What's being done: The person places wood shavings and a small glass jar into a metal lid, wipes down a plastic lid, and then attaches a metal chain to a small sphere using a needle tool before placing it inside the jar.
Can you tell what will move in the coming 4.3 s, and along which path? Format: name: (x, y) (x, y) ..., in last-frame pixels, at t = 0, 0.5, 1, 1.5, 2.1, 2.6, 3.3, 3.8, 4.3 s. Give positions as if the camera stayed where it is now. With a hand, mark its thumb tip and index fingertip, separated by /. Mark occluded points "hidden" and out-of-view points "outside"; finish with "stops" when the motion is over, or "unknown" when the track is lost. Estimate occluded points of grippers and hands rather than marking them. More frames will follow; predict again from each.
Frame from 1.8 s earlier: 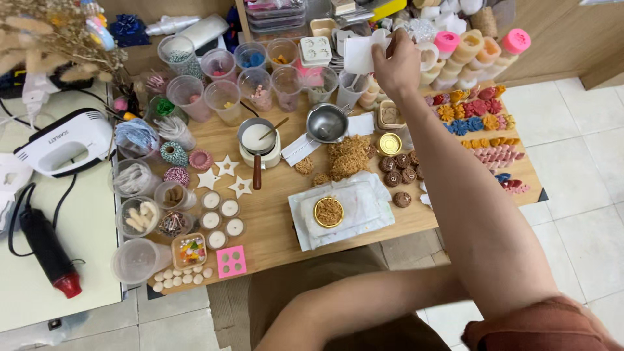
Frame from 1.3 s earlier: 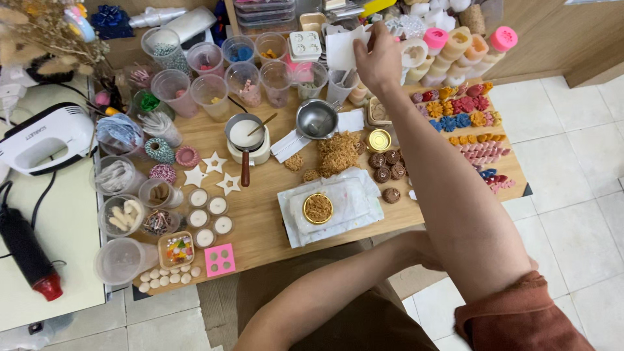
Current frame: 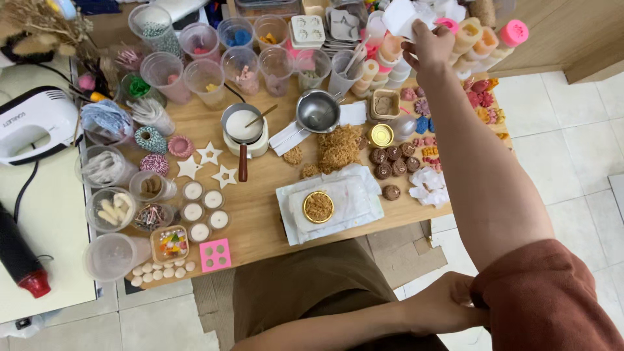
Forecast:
white folded tissue: (403, 19) (375, 25) (311, 76) (259, 172) (251, 167) (243, 162) (244, 162) (253, 159) (246, 160)
left hand: (496, 333)/(502, 306) (445, 305)/(455, 305) (368, 223)/(371, 223) (241, 196)/(232, 189) (235, 179)/(239, 176) (220, 164)/(225, 161) (231, 164)/(228, 156) (241, 165)/(241, 161) (241, 164)/(247, 164)
right hand: (419, 22)/(427, 29) (387, 20)/(391, 21) (318, 66)/(323, 63) (261, 162)/(271, 159) (255, 160)/(258, 159) (248, 159)/(251, 162) (248, 157)/(248, 158) (257, 153)/(258, 153) (259, 151)/(250, 155)

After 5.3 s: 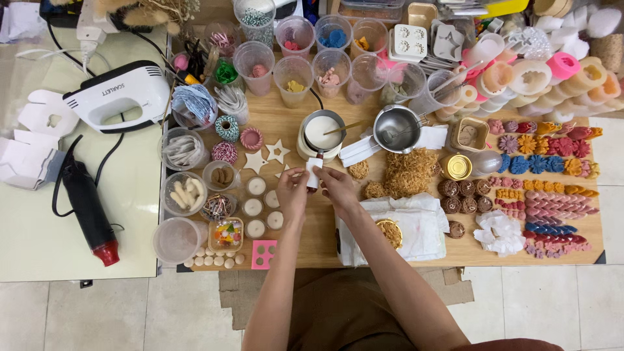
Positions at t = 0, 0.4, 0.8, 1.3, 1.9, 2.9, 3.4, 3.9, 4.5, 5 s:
white folded tissue: (313, 173) (316, 171) (315, 162) (318, 165) (331, 148) (325, 160) (322, 158) (321, 156) (323, 156) (317, 163)
small wax saucepan with wooden handle: (323, 132) (324, 131) (324, 129) (320, 128) (323, 119) stops
left hand: (306, 171)/(303, 169) (308, 169)/(309, 163) (319, 176)/(310, 169) (323, 173)/(331, 168) (331, 147)/(332, 160) (318, 139)/(333, 151) (308, 138)/(317, 145) (309, 151)/(309, 153) (306, 151)/(299, 147) (135, 79)/(131, 71)
right hand: (316, 170)/(314, 174) (315, 168)/(314, 172) (320, 168)/(314, 169) (325, 164)/(320, 162) (348, 155)/(339, 155) (339, 158)/(328, 159) (336, 157)/(335, 153) (333, 159)/(336, 154) (338, 157)/(345, 150) (344, 149)/(348, 130)

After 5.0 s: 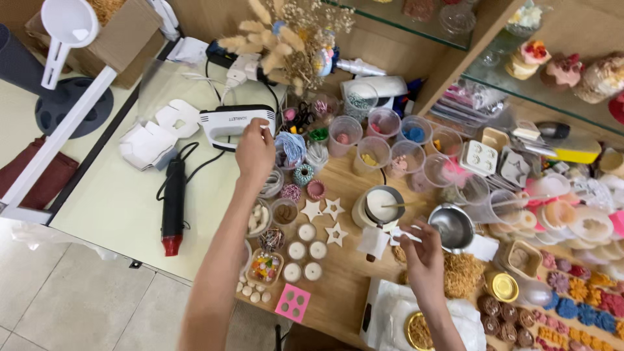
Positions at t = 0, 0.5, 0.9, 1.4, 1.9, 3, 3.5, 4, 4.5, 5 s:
left hand: (269, 131)/(268, 126) (265, 96)/(256, 70) (248, 62)/(257, 53) (253, 59)/(262, 51) (277, 114)/(263, 91) (354, 244)/(354, 244) (358, 239)/(360, 244) (361, 231)/(363, 239) stops
right hand: (406, 240)/(413, 226) (415, 251)/(420, 239) (421, 248)/(420, 240) (417, 243)/(422, 230) (461, 265)/(466, 251) (362, 242)/(382, 245) (373, 244)/(384, 246) stops

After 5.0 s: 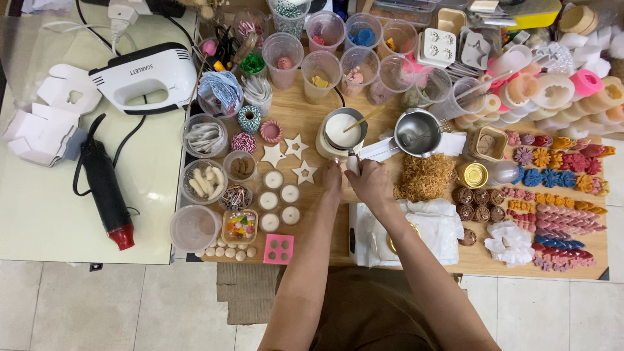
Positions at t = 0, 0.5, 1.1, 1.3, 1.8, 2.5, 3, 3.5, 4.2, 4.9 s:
white folded tissue: (353, 165) (353, 162) (334, 160) (333, 157) (332, 159) (329, 153) (333, 163) (328, 162) (332, 162) (347, 177)
left hand: (332, 158)/(341, 160) (335, 165)/(335, 175) (340, 170)/(330, 158) (337, 169)/(329, 165) (341, 170)/(332, 170) (341, 162)/(331, 161) (335, 150)/(326, 161) (318, 161)/(319, 169) (322, 164)/(318, 164) (340, 168)/(337, 179)
right hand: (347, 172)/(359, 173) (346, 171)/(357, 176) (348, 163)/(342, 170) (346, 166)/(343, 172) (373, 171)/(367, 164) (396, 180)/(388, 174) (351, 171)/(344, 173) (342, 172)/(342, 176) (355, 173)/(351, 175) (372, 169)/(368, 180)

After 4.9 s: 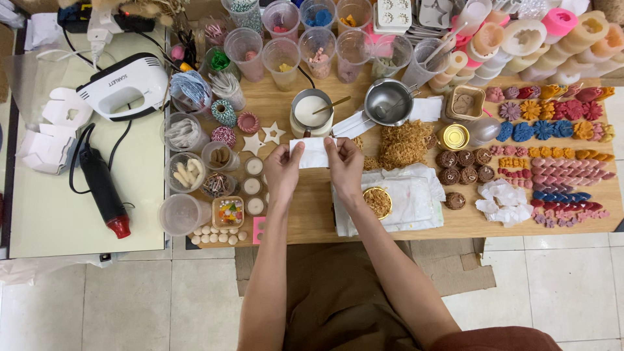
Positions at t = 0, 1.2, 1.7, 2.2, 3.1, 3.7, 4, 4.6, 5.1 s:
white folded tissue: (312, 153) (313, 142) (312, 146) (316, 149) (313, 155) (347, 138) (343, 141) (355, 139) (355, 139)
small wax saucepan with wooden handle: (312, 109) (314, 105) (320, 108) (323, 110) (317, 118) (317, 111) (314, 115) (325, 113) (325, 113)
brown chocolate-shaped candle: (455, 201) (455, 201) (455, 201) (455, 201) (455, 201) (455, 201) (455, 201) (467, 201) (482, 198)
left hand: (301, 144)/(301, 155) (315, 146)/(303, 140) (320, 149)/(303, 133) (371, 215)/(377, 204) (313, 157)/(300, 156) (350, 140)/(344, 145) (342, 143)/(329, 155) (338, 194)/(340, 197) (351, 198)/(343, 192)
right hand: (329, 140)/(327, 151) (321, 154)/(329, 147) (408, 170)/(407, 160) (392, 205)/(391, 195) (410, 204)/(413, 189) (427, 199)/(434, 184) (441, 193)/(449, 178) (464, 214)/(484, 192) (471, 202)/(499, 183)

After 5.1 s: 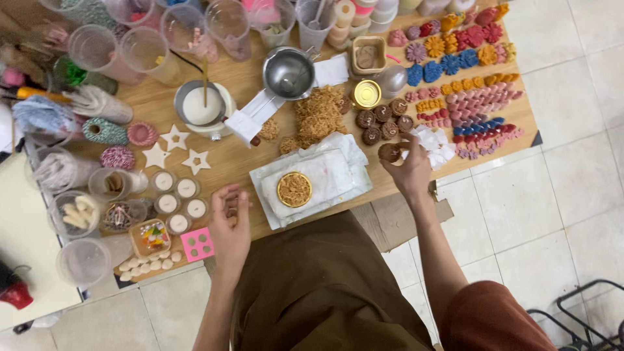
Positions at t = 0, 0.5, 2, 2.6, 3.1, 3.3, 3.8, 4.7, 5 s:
brown chocolate-shaped candle: (390, 153) (298, 189) (290, 185) (290, 185) (290, 185) (290, 185) (287, 190) (288, 184) (288, 184)
left hand: (243, 196)/(237, 190) (279, 214)/(264, 183) (270, 201)/(256, 178) (270, 187)/(261, 168) (281, 207)/(253, 171) (299, 213)/(264, 169) (293, 210)/(268, 163) (299, 213)/(271, 165) (299, 212)/(270, 165)
right hand: (381, 160)/(400, 134) (300, 201)/(297, 160) (379, 68)/(381, 61) (366, 65)/(372, 59) (351, 132)/(344, 125) (325, 180)/(319, 175) (309, 201)/(307, 193) (314, 203)/(313, 199) (310, 198)/(308, 194)

